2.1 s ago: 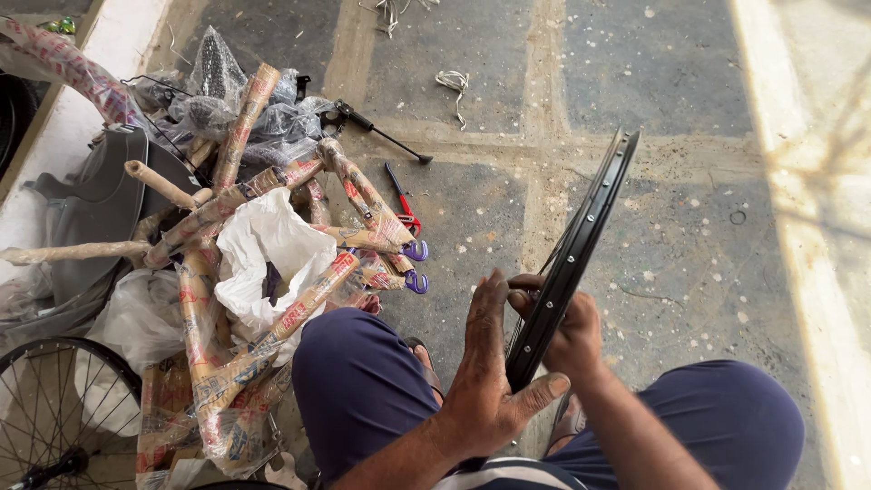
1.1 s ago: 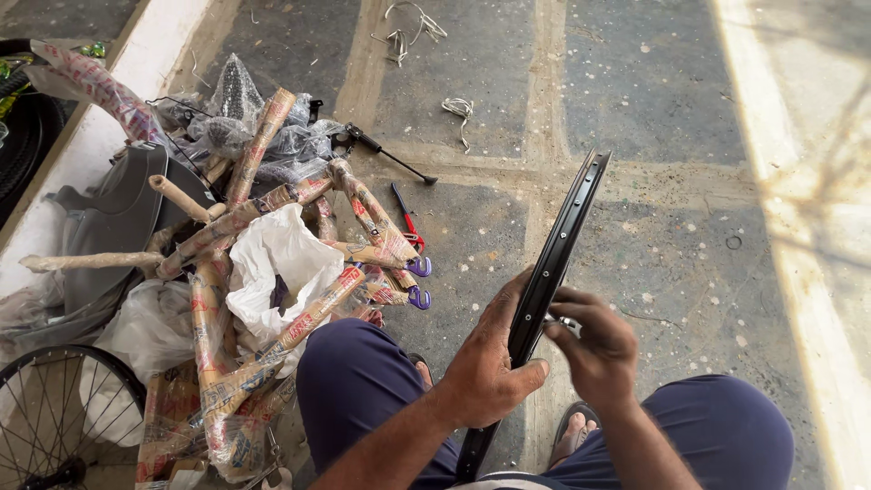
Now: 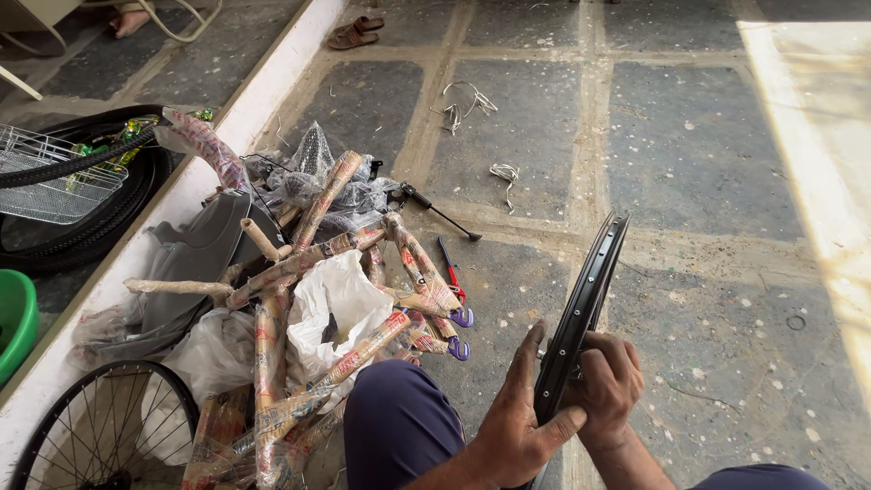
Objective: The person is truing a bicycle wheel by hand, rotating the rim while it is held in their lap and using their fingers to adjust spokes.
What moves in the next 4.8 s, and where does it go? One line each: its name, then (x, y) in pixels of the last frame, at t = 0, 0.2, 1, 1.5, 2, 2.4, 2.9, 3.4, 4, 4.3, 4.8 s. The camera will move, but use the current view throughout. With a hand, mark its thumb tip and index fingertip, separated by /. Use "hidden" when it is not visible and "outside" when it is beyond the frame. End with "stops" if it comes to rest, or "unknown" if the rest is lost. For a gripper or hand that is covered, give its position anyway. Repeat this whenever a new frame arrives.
black spoked bicycle wheel: (572, 347) (567, 346) (586, 357) (587, 361) (589, 365) (586, 364) (583, 365) (578, 364) (578, 362) (577, 361) (570, 361)
left hand: (583, 420)/(532, 327) (576, 419)/(525, 325) (606, 446)/(566, 350) (606, 451)/(567, 350) (609, 455)/(571, 354) (604, 454)/(564, 352) (599, 453)/(541, 348) (594, 449)/(536, 348) (595, 448)/(538, 347) (590, 447)/(536, 348) (585, 440)/(530, 346)
right hand: (564, 354)/(577, 354) (569, 376)/(568, 359) (561, 356)/(559, 328) (575, 371)/(580, 350) (595, 385)/(589, 357) (574, 361)/(595, 351) (597, 384)/(576, 345) (552, 366)/(588, 371) (586, 399)/(568, 346) (563, 371)/(581, 357) (576, 383)/(571, 364)

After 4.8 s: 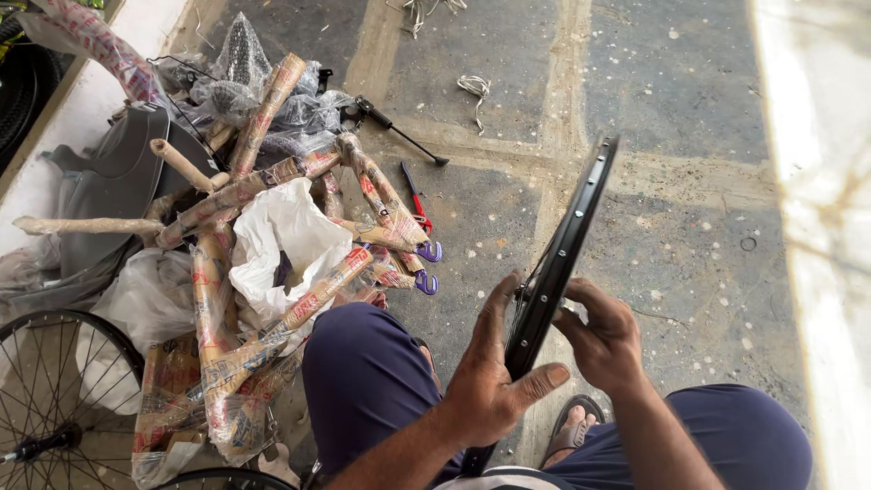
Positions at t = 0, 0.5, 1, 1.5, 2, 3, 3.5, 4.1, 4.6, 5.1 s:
small silver metal tool: (574, 309) (569, 311) (564, 314) (585, 281) hidden hidden hidden (568, 328) (575, 332) hidden
left hand: (562, 374)/(505, 278) (555, 372)/(500, 276) (556, 388)/(503, 291) (537, 362)/(532, 277) (548, 360)/(498, 265) (570, 381)/(509, 277) (570, 372)/(510, 271) (564, 376)/(499, 275) (567, 380)/(501, 275) (573, 385)/(513, 277)
right hand: (550, 313)/(547, 295) (554, 296)/(529, 273) (523, 296)/(550, 293) (581, 304)/(587, 282) (538, 315)/(532, 288) (567, 329)/(539, 296) (518, 297)/(531, 269) (532, 328)/(549, 309) (544, 309)/(559, 281) (525, 324)/(518, 295)

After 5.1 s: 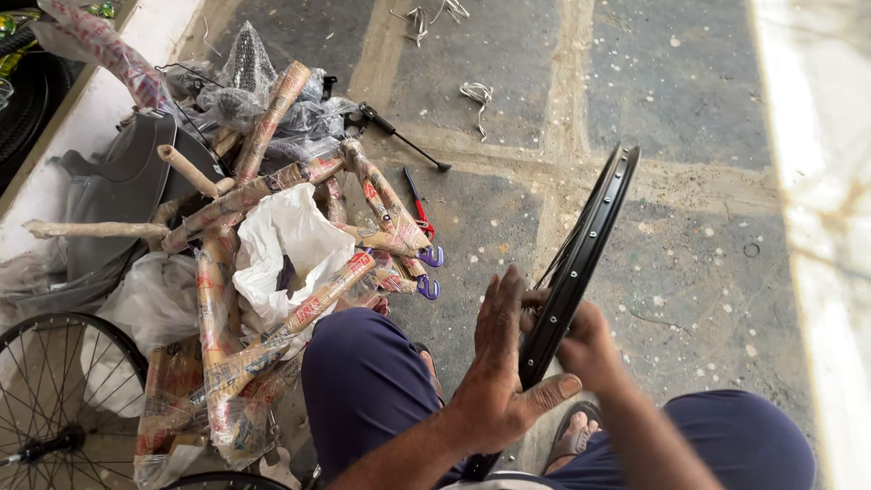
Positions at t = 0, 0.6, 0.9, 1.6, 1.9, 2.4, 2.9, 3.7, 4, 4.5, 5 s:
small silver metal tool: hidden hidden hidden hidden (560, 332) (572, 316) hidden hidden hidden (577, 320) hidden
left hand: (574, 391)/(514, 283) (564, 385)/(502, 281) (564, 375)/(504, 273) (561, 378)/(501, 279) (562, 382)/(502, 280) (565, 383)/(507, 284) stops
right hand: (527, 329)/(519, 301) (542, 325)/(551, 308) (558, 318)/(544, 280) (551, 329)/(537, 291) (537, 330)/(555, 314) (530, 331)/(546, 301) (566, 325)/(546, 293) (556, 343)/(541, 303) (534, 326)/(565, 320) (527, 339)/(543, 300) (556, 333)/(548, 311)

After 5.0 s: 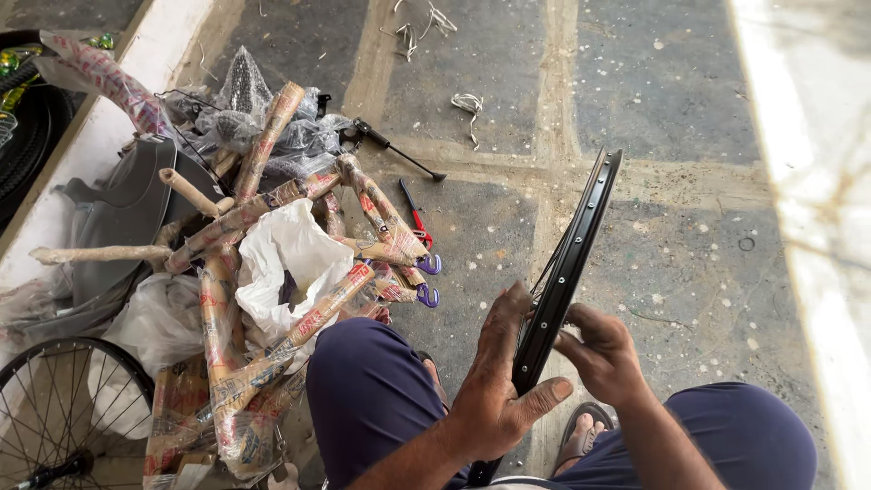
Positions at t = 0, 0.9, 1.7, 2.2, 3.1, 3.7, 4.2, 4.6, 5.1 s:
black spoked bicycle wheel: (553, 305) (554, 306) (553, 306) (554, 306) (557, 314) (573, 306) stops
small silver metal tool: hidden hidden hidden (576, 323) hidden hidden hidden hidden (594, 316)
left hand: (565, 388)/(520, 293) (526, 439)/(511, 370) (524, 440)/(513, 371) (522, 445)/(507, 374) (567, 385)/(534, 285) (548, 396)/(538, 293) (542, 403)/(542, 309) (548, 409)/(550, 320) (550, 407)/(530, 310)
right hand: (553, 335)/(545, 314) (571, 307)/(541, 278) (574, 306)/(545, 282) (529, 307)/(562, 303) (570, 336)/(554, 317) (555, 290)/(580, 287) (536, 327)/(527, 303) (548, 312)/(551, 283) (555, 316)/(565, 291)

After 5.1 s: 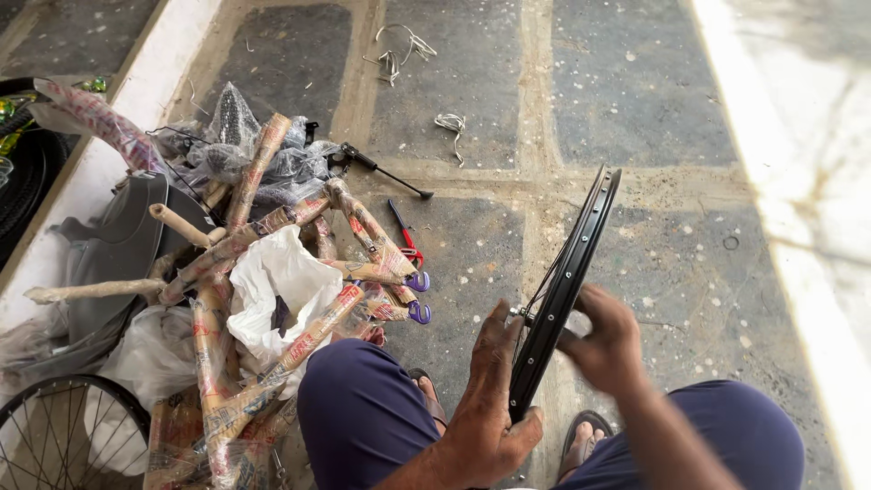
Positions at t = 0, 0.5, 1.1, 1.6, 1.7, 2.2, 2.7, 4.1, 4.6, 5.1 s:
black spoked bicycle wheel: (553, 316) (556, 323) (556, 317) (552, 315) (556, 314) (560, 319) (563, 324) (561, 327) (558, 324) (519, 317)
small silver metal tool: (577, 323) hidden hidden hidden hidden (585, 339) hidden (586, 341) (557, 335) (529, 329)
left hand: (538, 416)/(512, 320) (524, 303)/(554, 307) (512, 288)/(568, 310) (537, 318)/(567, 307) (539, 309)/(573, 307) (535, 311)/(557, 314) (551, 289)/(587, 311) (544, 308)/(567, 317) (522, 362)/(534, 313) (512, 380)/(507, 285)
right hand: (539, 325)/(549, 300) (544, 307)/(573, 316) (549, 333)/(558, 299) (550, 343)/(544, 296) (558, 345)/(544, 295) (534, 323)/(565, 324) (578, 346)/(568, 301) (543, 315)/(578, 332) (585, 330)/(570, 312) (542, 343)/(536, 328)

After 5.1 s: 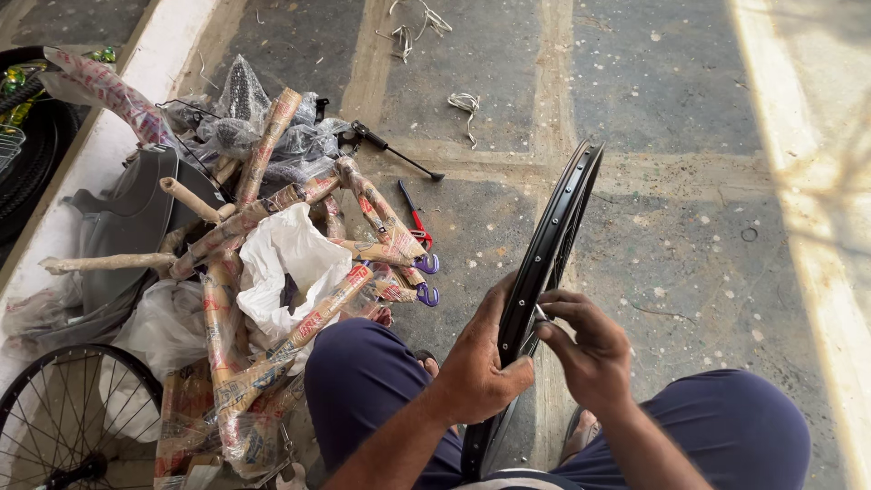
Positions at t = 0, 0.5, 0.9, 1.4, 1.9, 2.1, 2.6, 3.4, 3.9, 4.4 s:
black spoked bicycle wheel: (531, 302) (529, 300) (528, 298) (540, 299) (537, 297) (547, 300) stops
small silver metal tool: (540, 314) hidden hidden hidden hidden hidden hidden (569, 321) hidden hidden
left hand: (521, 365)/(520, 269) (536, 359)/(493, 268) (540, 359)/(492, 273) (556, 374)/(497, 276) (551, 371)/(499, 279) (562, 376)/(503, 280) stops
right hand: (552, 330)/(547, 314) (528, 317)/(519, 289) (527, 331)/(541, 314) (547, 336)/(520, 307) (548, 343)/(551, 302) (562, 330)/(536, 293) (525, 320)/(521, 303) (536, 312)/(561, 305) (536, 317)/(553, 290) (567, 317)/(547, 287)

